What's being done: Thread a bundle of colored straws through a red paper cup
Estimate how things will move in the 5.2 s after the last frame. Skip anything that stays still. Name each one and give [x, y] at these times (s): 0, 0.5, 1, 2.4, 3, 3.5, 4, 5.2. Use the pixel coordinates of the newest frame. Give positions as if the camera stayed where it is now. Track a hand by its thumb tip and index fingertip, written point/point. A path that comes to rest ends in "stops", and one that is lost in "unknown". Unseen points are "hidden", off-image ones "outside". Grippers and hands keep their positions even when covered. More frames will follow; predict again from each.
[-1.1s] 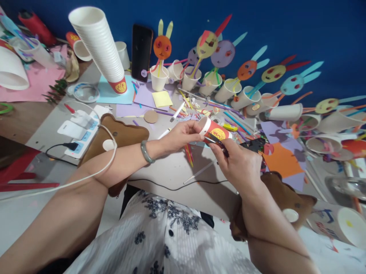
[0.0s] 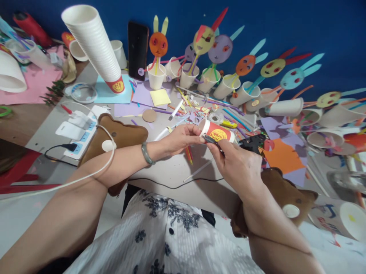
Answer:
red paper cup with yellow emblem: [217, 133] [218, 132] [219, 131] [205, 131] [199, 130] [189, 114] [192, 116] [204, 145]
black-handled scissors: [216, 144] [214, 142] [214, 142] [233, 136] [229, 135] [206, 138] [210, 131] [210, 131]
bundle of colored straws: [189, 154] [189, 154] [189, 154] [189, 154] [189, 154] [189, 154] [187, 149] [234, 149]
left hand: [209, 140]/[199, 137] [209, 139]/[198, 136] [209, 139]/[198, 136] [203, 130]/[201, 132] [207, 135]/[199, 105] [197, 122]/[186, 92] [201, 129]/[190, 96] [210, 169]/[214, 131]
right hand: [208, 145]/[219, 151] [208, 144]/[217, 151] [208, 143]/[217, 151] [204, 140]/[218, 133] [211, 133]/[214, 133] [201, 146]/[210, 144] [191, 150]/[194, 152] [214, 141]/[223, 142]

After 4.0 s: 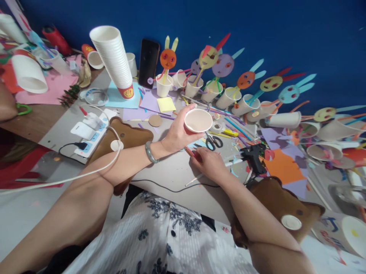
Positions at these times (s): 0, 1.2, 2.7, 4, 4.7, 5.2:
red paper cup with yellow emblem: [197, 123] [208, 150] [206, 154] [208, 151] stops
bundle of colored straws: [192, 153] [235, 151] [231, 156] [237, 156] [240, 157] [243, 154]
left hand: [204, 135]/[195, 105] [213, 173]/[216, 138] [212, 171]/[213, 149] [211, 169]/[217, 146] [211, 170]/[218, 147] [213, 167]/[213, 144]
right hand: [193, 155]/[196, 158] [217, 147]/[225, 148] [213, 149]/[222, 155] [214, 147]/[216, 150] [215, 148]/[217, 151] [217, 147]/[218, 146]

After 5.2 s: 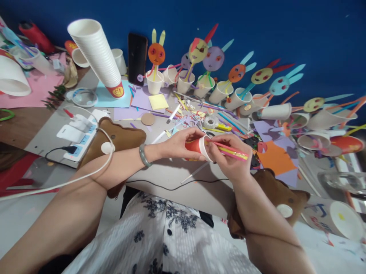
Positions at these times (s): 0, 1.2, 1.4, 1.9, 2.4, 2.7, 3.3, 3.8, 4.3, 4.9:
red paper cup with yellow emblem: [198, 147] [191, 159] [183, 172] stops
bundle of colored straws: [229, 151] [218, 141] [215, 141] [212, 140] [209, 142] [210, 141] [210, 147] [207, 144] [204, 138] [194, 142]
left hand: [205, 163]/[206, 140] [206, 149]/[197, 148] [205, 150]/[198, 145] [206, 154]/[199, 151] [205, 147]/[201, 148] [206, 147]/[201, 148] [202, 147]/[198, 149] [205, 148]/[199, 148] [206, 141]/[201, 141] [210, 138]/[194, 143]
right hand: [209, 143]/[211, 142] [202, 143]/[206, 144] [203, 144]/[204, 144] [208, 140]/[207, 141] [204, 140]/[206, 144] [205, 138]/[206, 145] [205, 145]/[208, 151] [200, 143]/[207, 143] [199, 143]/[206, 142] [198, 147]/[197, 150]

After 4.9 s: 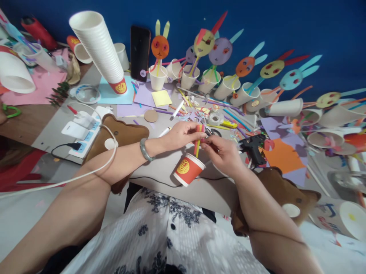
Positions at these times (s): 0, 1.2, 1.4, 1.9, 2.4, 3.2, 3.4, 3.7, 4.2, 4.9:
bundle of colored straws: [198, 139] [200, 139] [201, 141] [209, 136] [213, 135] [210, 139] [209, 141] [207, 142] stops
left hand: [216, 135]/[198, 140] [216, 135]/[205, 139] [218, 138]/[203, 143] [208, 147]/[205, 137] [205, 141]/[204, 141] [203, 141]/[205, 146] [203, 143]/[204, 145] [206, 148]/[202, 138] [213, 141]/[200, 139] [213, 142]/[206, 148]
right hand: [202, 144]/[202, 148] [199, 142]/[201, 144] [197, 143]/[197, 144] [205, 137]/[208, 140] [204, 138]/[206, 139] [206, 142]/[204, 142] [206, 145]/[203, 143] [204, 146]/[200, 145] [202, 143]/[199, 144] [200, 142]/[199, 147]

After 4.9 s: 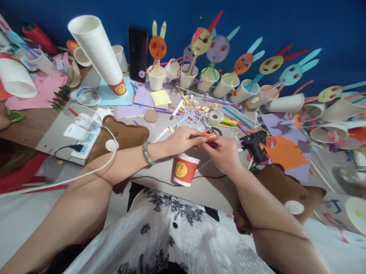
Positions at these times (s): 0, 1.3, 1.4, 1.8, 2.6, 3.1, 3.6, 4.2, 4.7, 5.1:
left hand: [213, 140]/[206, 146] [221, 144]/[205, 152] [220, 143]/[206, 151] [213, 143]/[204, 152] [209, 132]/[206, 138] [211, 131]/[205, 137] [212, 131]/[208, 138] [213, 132]/[208, 138] [213, 133]/[207, 141] [213, 138]/[203, 143]
right hand: [200, 141]/[199, 145] [211, 146]/[205, 137] [209, 143]/[205, 137] [207, 139]/[206, 140] [203, 139]/[205, 140] [205, 139]/[203, 138] [207, 138]/[207, 138] [208, 138]/[207, 140] [208, 140]/[206, 140] [207, 140]/[207, 143]

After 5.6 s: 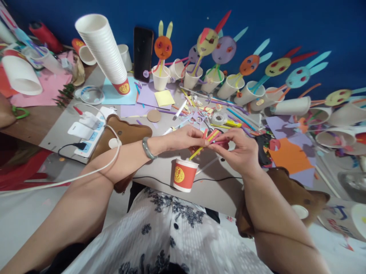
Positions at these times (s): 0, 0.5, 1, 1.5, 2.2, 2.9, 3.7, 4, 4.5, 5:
bundle of colored straws: [206, 142] [210, 152] [209, 157] [209, 146] [209, 151] [212, 149] [209, 151] [211, 147] [213, 138] [214, 135]
left hand: [218, 145]/[207, 150] [220, 158]/[213, 159] [220, 162]/[216, 166] [218, 159]/[203, 158] [218, 160]/[205, 161] [228, 160]/[206, 157] [222, 153]/[207, 157] [216, 154]/[205, 155] [218, 147]/[208, 147] [213, 131]/[206, 136]
right hand: [208, 144]/[215, 141] [212, 156]/[207, 142] [213, 159]/[210, 148] [207, 149]/[207, 143] [211, 139]/[214, 145] [214, 135]/[215, 142] [214, 136]/[214, 143] [210, 136]/[212, 140] [214, 133]/[211, 137] [213, 136]/[217, 134]

